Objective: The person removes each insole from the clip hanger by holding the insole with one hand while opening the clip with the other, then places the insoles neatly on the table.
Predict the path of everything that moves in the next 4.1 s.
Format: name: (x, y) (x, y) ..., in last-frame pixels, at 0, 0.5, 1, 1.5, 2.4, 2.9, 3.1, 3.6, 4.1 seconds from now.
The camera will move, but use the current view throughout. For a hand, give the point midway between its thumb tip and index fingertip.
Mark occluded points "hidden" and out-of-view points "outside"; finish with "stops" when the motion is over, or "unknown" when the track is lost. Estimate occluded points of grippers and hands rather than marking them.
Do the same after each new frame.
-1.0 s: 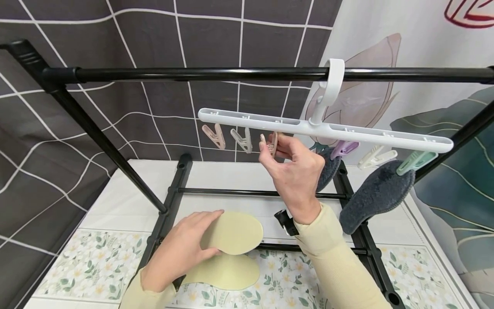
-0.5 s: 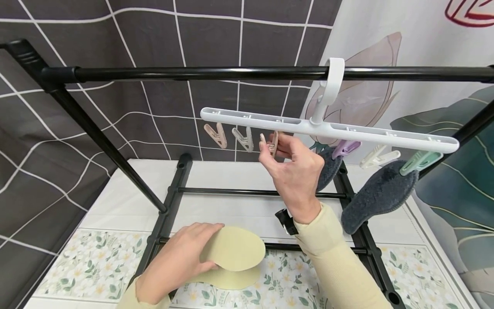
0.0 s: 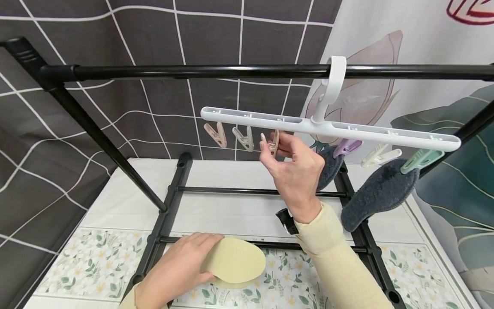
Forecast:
yellow insole: (224, 260) (222, 270) (223, 282) (225, 292) (222, 299) (217, 299) (215, 300) stops
left hand: (222, 259) (219, 269) (220, 281) (226, 298) outside outside outside outside (211, 301)

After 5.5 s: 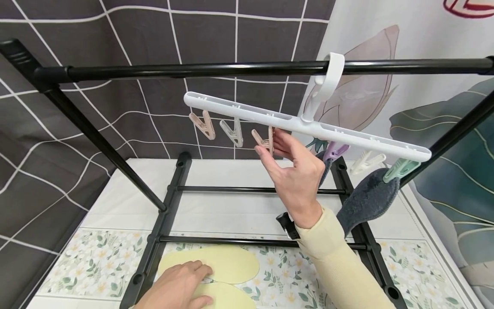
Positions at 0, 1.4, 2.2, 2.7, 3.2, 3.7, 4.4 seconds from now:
dark gray fleece insole: (325, 168) (325, 168) (325, 168) (325, 168) (325, 168) (325, 168) (309, 180)
left hand: (214, 290) (230, 242) (261, 196) (283, 186) (297, 180) (312, 183) (316, 185)
right hand: (269, 138) (334, 150) (348, 152) (347, 150) (344, 147) (342, 146) (337, 145)

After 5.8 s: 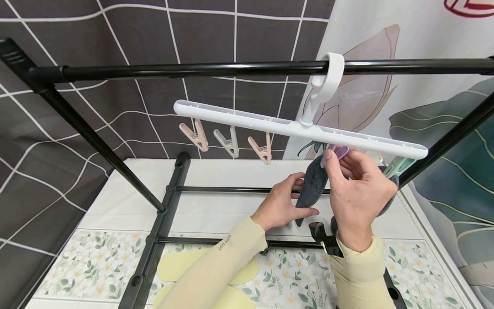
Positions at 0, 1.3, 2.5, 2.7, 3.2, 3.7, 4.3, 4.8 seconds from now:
dark gray fleece insole: (311, 187) (310, 189) (305, 188) (303, 188) (301, 188) (301, 187) (302, 188) (303, 192)
left hand: (317, 193) (316, 194) (308, 194) (306, 194) (302, 194) (300, 194) (298, 195) (299, 199)

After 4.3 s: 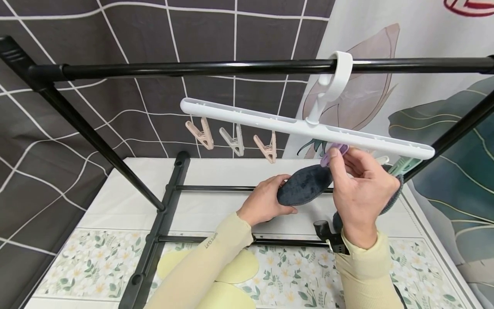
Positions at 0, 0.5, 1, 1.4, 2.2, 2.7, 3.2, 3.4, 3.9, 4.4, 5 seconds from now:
dark gray fleece insole: (302, 187) (304, 191) (304, 195) (305, 200) (306, 210) (306, 217) (306, 227) (306, 232) (306, 247) (307, 257) (307, 264)
left hand: (298, 193) (299, 197) (299, 203) (299, 207) (299, 218) (299, 223) (300, 236) (300, 240) (301, 258) (303, 267) (303, 276)

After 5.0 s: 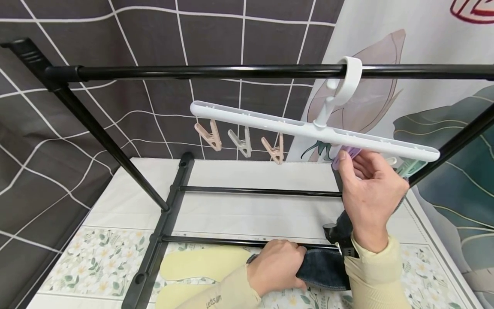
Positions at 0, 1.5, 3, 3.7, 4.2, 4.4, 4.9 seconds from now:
dark gray fleece insole: (312, 267) (316, 272) (324, 270) (310, 270) (303, 270) stops
left hand: (307, 279) (309, 287) (318, 285) (293, 277) (280, 274) (277, 274) (279, 270)

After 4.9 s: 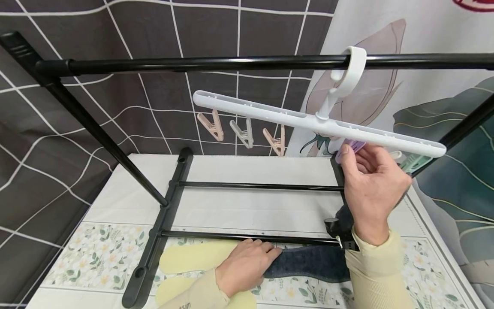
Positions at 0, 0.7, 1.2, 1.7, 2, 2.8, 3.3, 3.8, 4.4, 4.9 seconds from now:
dark gray fleece insole: (301, 262) (303, 258) (306, 258) (314, 258) stops
dark gray fleece insole: (344, 215) (344, 215) (344, 215) (344, 215) (344, 215) (344, 215) (372, 196) (372, 197) (369, 197) (365, 196)
white clip hanger: (322, 124) (321, 121) (321, 123) (321, 123) (321, 123) (321, 122) (316, 122) stops
left hand: (277, 265) (282, 264) (291, 254) (303, 226) (308, 215) (335, 199) (357, 202) (369, 203) (367, 204) (363, 203)
right hand: (355, 141) (362, 147) (379, 155) (402, 165) (422, 169) (427, 159) (421, 161) (421, 164) stops

